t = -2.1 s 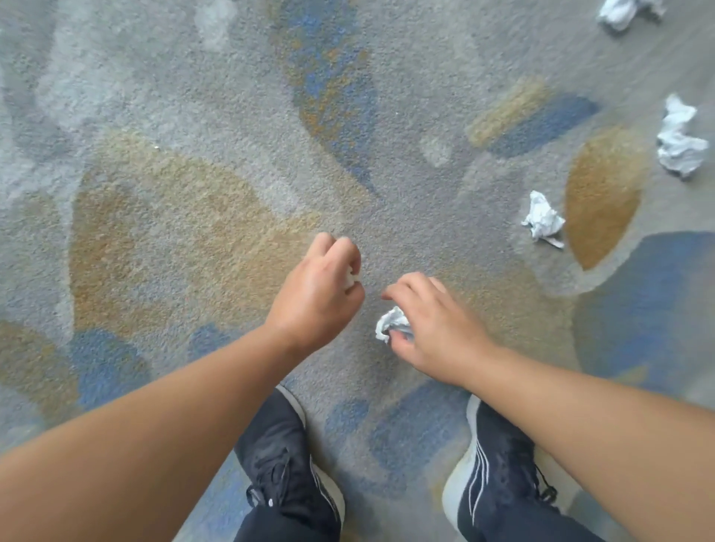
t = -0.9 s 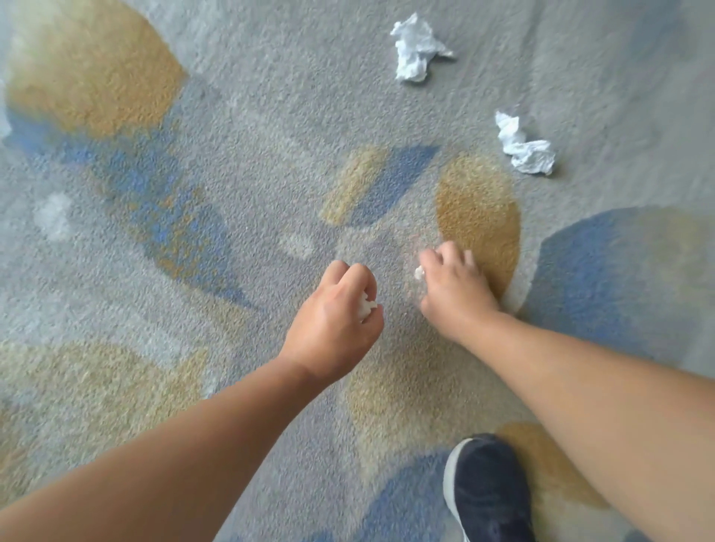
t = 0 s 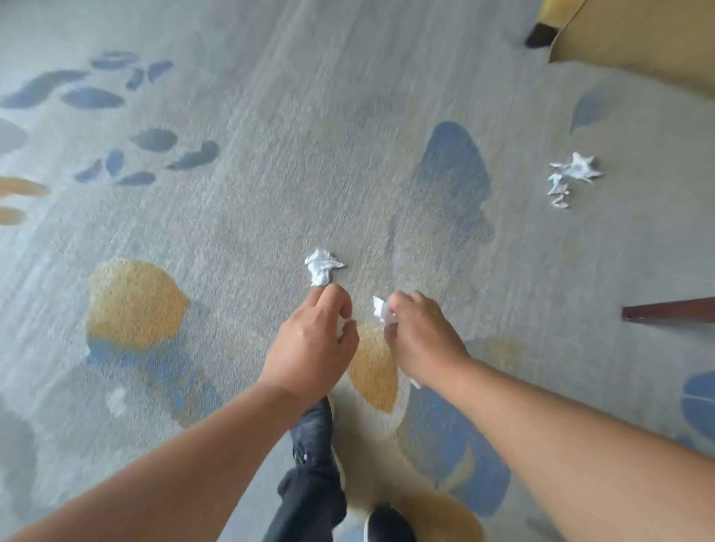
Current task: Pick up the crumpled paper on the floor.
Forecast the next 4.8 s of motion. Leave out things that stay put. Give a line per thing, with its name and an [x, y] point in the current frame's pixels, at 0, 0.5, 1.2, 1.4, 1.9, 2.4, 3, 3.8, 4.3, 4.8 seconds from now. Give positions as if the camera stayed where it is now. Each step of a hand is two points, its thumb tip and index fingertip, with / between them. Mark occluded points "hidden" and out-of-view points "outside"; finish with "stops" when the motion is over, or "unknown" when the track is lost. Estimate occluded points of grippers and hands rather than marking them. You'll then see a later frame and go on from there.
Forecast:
crumpled white tissue: [342, 325] [357, 283] hidden hidden hidden hidden hidden hidden hidden hidden
twisted white tissue: [389, 314] [389, 314] [373, 288] [371, 270] [404, 242] [672, 41] outside hidden hidden hidden
crumpled white tissue: [323, 266] [323, 266] [323, 266] [323, 260] [366, 246] [535, 47] outside hidden hidden hidden
spiky crumpled white tissue: [580, 168] [580, 168] [580, 168] [580, 168] [580, 168] [580, 168] [580, 168] [580, 168] [586, 172] [647, 141]
small twisted white tissue: [559, 189] [559, 189] [559, 189] [559, 189] [559, 189] [559, 189] [559, 189] [559, 189] [558, 182] [618, 164]
left hand: [350, 318]/[345, 315] [362, 279]/[360, 275] [340, 271]/[340, 267] [336, 271]/[336, 253] [367, 245]/[368, 243] [558, 18]/[548, 24] outside [627, 119]/[640, 114] [575, 177]/[592, 176] [636, 135]/[653, 126]
right hand: [394, 318]/[391, 320] [396, 312]/[387, 288] [387, 287]/[378, 283] [384, 270]/[381, 269] [414, 244]/[414, 245] [660, 69]/[691, 82] outside [615, 148]/[618, 151] [557, 182]/[569, 177] [635, 165]/[624, 162]

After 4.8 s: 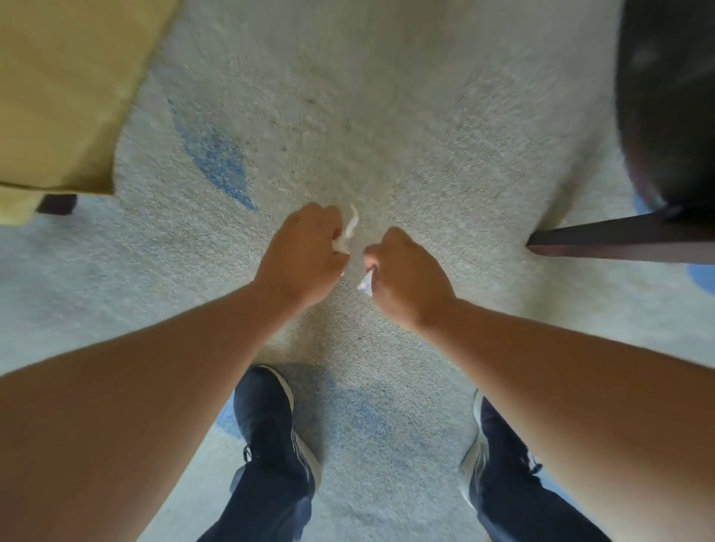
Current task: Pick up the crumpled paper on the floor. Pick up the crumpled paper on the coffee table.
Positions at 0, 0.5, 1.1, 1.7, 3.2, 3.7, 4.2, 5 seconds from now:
small twisted white tissue: [366, 282] outside hidden hidden hidden hidden hidden hidden

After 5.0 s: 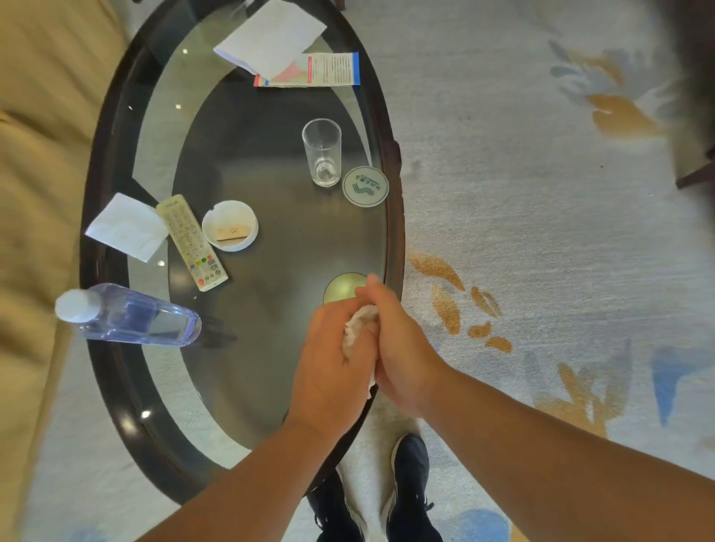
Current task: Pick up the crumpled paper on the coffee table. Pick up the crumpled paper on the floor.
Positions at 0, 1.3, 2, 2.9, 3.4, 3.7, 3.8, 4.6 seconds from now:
large crumpled white tissue: [359, 329] [503, 305] [425, 330] [450, 315] [561, 221] [563, 156] [555, 133] outside
white tissue scrap: hidden hidden [407, 322] [447, 315] [547, 238] [549, 159] [536, 135] [459, 20]
left hand: [372, 315]/[390, 308] [494, 310]/[510, 299] [423, 333]/[429, 329] [446, 319]/[456, 313] [543, 232]/[566, 225] [545, 175]/[569, 160] [537, 151]/[562, 136] [484, 6]/outside
right hand: [361, 284]/[336, 325] [499, 282]/[489, 270] [418, 331]/[407, 312] [456, 313]/[451, 313] [555, 234]/[535, 239] [547, 164]/[547, 171] [536, 137]/[541, 148] [459, 22]/[474, 17]

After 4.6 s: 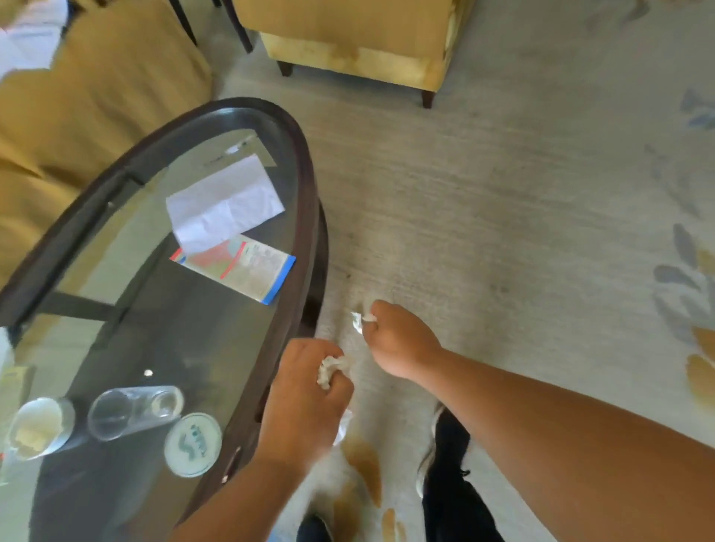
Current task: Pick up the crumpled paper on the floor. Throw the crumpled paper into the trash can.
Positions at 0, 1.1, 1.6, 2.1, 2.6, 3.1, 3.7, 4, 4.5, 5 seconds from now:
large crumpled white tissue: [332, 371] [360, 275] [363, 296] [353, 307] [382, 271] outside hidden hidden hidden hidden
white tissue scrap: [362, 321] [375, 277] hidden hidden hidden hidden hidden hidden hidden hidden
left hand: [341, 370]/[347, 369] [363, 277]/[366, 270] [365, 299]/[366, 290] [355, 311]/[357, 302] [385, 273]/[389, 263] outside unknown
right hand: [369, 316]/[377, 332] [375, 284]/[375, 282] [378, 311]/[369, 301] [366, 325]/[354, 318] [396, 290]/[389, 289] outside unknown

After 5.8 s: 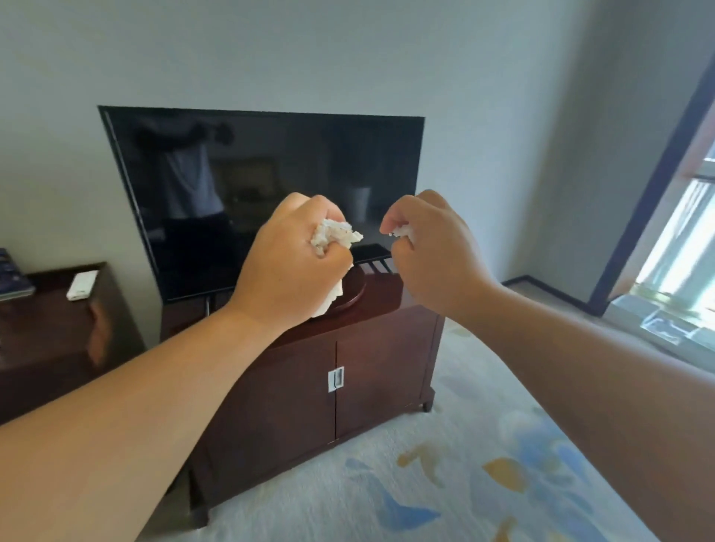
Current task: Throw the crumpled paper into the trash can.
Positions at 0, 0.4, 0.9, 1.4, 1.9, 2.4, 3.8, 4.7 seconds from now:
large crumpled white tissue: [334, 236] [451, 235] [536, 245] [505, 209] [485, 205] [446, 229] [408, 311] [417, 314]
small curled white tissue scrap: [401, 231] [581, 239] [654, 249] [570, 206] [548, 194] [497, 199] [427, 269] hidden
left hand: [337, 242]/[346, 237] [524, 233]/[537, 235] [607, 235]/[620, 230] [536, 191]/[542, 188] [519, 186]/[522, 183] [479, 200]/[481, 199] [421, 273]/[416, 270] [435, 236]/[429, 233]
right hand: [406, 230]/[383, 229] [587, 241]/[561, 236] [658, 250]/[639, 246] [574, 207]/[562, 205] [547, 194]/[542, 196] [493, 198]/[492, 200] [427, 269]/[421, 267] [441, 233]/[435, 232]

